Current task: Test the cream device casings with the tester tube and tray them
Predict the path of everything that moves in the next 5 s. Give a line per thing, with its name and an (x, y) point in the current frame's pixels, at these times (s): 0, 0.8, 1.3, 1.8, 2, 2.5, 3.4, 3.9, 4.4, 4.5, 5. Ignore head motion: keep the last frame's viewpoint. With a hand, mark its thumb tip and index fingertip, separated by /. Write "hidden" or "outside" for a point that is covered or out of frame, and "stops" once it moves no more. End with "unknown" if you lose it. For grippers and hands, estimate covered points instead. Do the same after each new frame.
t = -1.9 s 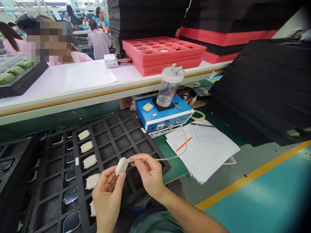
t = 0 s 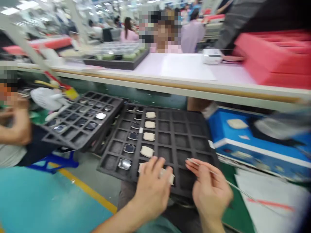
clear tester tube: (260, 203) (220, 184) (268, 201) (259, 192) (259, 191) (259, 191) (264, 192) (270, 193) stops
cream device casing: hidden hidden (168, 154) (174, 157) stops
left hand: (165, 184)/(168, 172) (52, 114)/(53, 118) (173, 156)/(167, 146) (177, 162)/(175, 152) stops
right hand: (198, 164)/(194, 163) (191, 167)/(191, 166) (201, 162)/(195, 159) (193, 163)/(189, 159) (193, 163)/(190, 159) (193, 162)/(190, 159) stops

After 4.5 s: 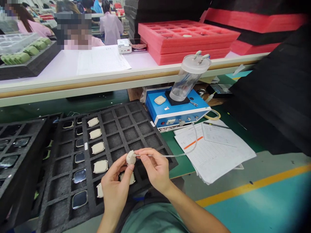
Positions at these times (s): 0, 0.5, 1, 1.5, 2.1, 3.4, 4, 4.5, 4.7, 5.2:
clear tester tube: (189, 152) (189, 153) (189, 152) (189, 152) (190, 152) (149, 166) (187, 164) (186, 158) stops
cream device casing: (131, 158) (131, 158) (131, 158) (131, 158) (132, 158) (120, 157) stops
cream device casing: hidden hidden hidden hidden hidden hidden (125, 158) (133, 156) stops
right hand: (142, 156)/(138, 155) (143, 156)/(138, 156) (142, 156)/(138, 155) (142, 155)/(138, 155) (142, 155)/(138, 154) (139, 167)/(142, 164) (148, 157)/(143, 157) (145, 157)/(139, 156) stops

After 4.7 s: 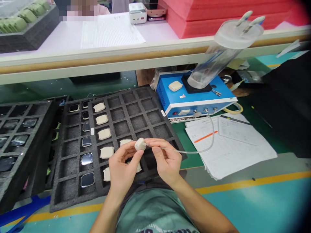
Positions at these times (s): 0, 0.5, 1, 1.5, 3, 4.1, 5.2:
clear tester tube: (203, 151) (203, 151) (205, 148) (211, 145) (208, 149) stops

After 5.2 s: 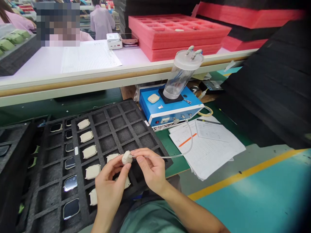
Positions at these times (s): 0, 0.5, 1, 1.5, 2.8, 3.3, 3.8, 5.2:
clear tester tube: (185, 154) (185, 154) (185, 154) (185, 154) (185, 154) (185, 154) (185, 154) (149, 169)
cream device casing: (127, 158) (127, 158) (127, 158) (127, 158) (127, 158) (127, 158) (127, 159) (110, 146)
left hand: (129, 164)/(126, 156) (129, 164)/(125, 156) (130, 164)/(126, 156) (129, 164)/(126, 156) (129, 165)/(126, 156) (129, 164)/(126, 156) (129, 164)/(126, 156) outside
right hand: (138, 156)/(133, 157) (139, 157)/(132, 158) (139, 156)/(133, 158) (139, 157)/(133, 157) (139, 156)/(132, 157) (139, 156)/(133, 157) (139, 156)/(132, 157) (132, 169)/(136, 165)

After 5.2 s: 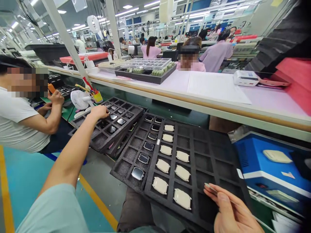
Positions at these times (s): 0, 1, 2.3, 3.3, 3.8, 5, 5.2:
clear tester tube: (243, 210) outside outside outside outside outside outside
left hand: (110, 113)/(106, 111) (209, 177)/(201, 169) (210, 183)/(208, 174) (212, 185)/(207, 176) (210, 184)/(206, 175) (213, 180)/(203, 170) (215, 181)/(204, 170)
right hand: (219, 190)/(215, 190) (235, 192)/(227, 186) (237, 191)/(232, 185) (236, 191)/(230, 185) (235, 190)/(229, 184) (241, 186)/(230, 178) (241, 185)/(229, 177)

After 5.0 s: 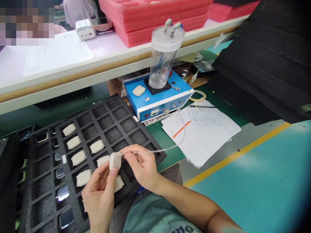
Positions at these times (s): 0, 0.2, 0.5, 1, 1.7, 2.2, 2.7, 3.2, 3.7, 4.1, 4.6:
clear tester tube: (178, 145) (179, 145) (180, 145) (178, 145) (170, 131) (153, 149) (150, 151) (183, 141) (182, 150) (181, 148) (181, 148)
cream device casing: (115, 161) (115, 161) (115, 161) (116, 162) (96, 137) (94, 137) stops
cream device casing: hidden hidden hidden hidden hidden hidden hidden (120, 164) (122, 156) (124, 155) (124, 155)
left hand: (116, 166)/(111, 161) (116, 167)/(111, 162) (116, 168)/(111, 162) (117, 168)/(111, 163) (87, 139)/(93, 135) outside outside (127, 169)/(123, 161) (125, 160)/(118, 155) (127, 160)/(120, 154) (128, 160)/(120, 154)
right hand: (127, 154)/(120, 155) (126, 154)/(120, 154) (126, 154)/(120, 155) (126, 155)/(120, 156) (137, 148)/(139, 145) (135, 154)/(138, 149) (135, 151)/(139, 145) (143, 145)/(140, 143) (142, 152)/(137, 150) stops

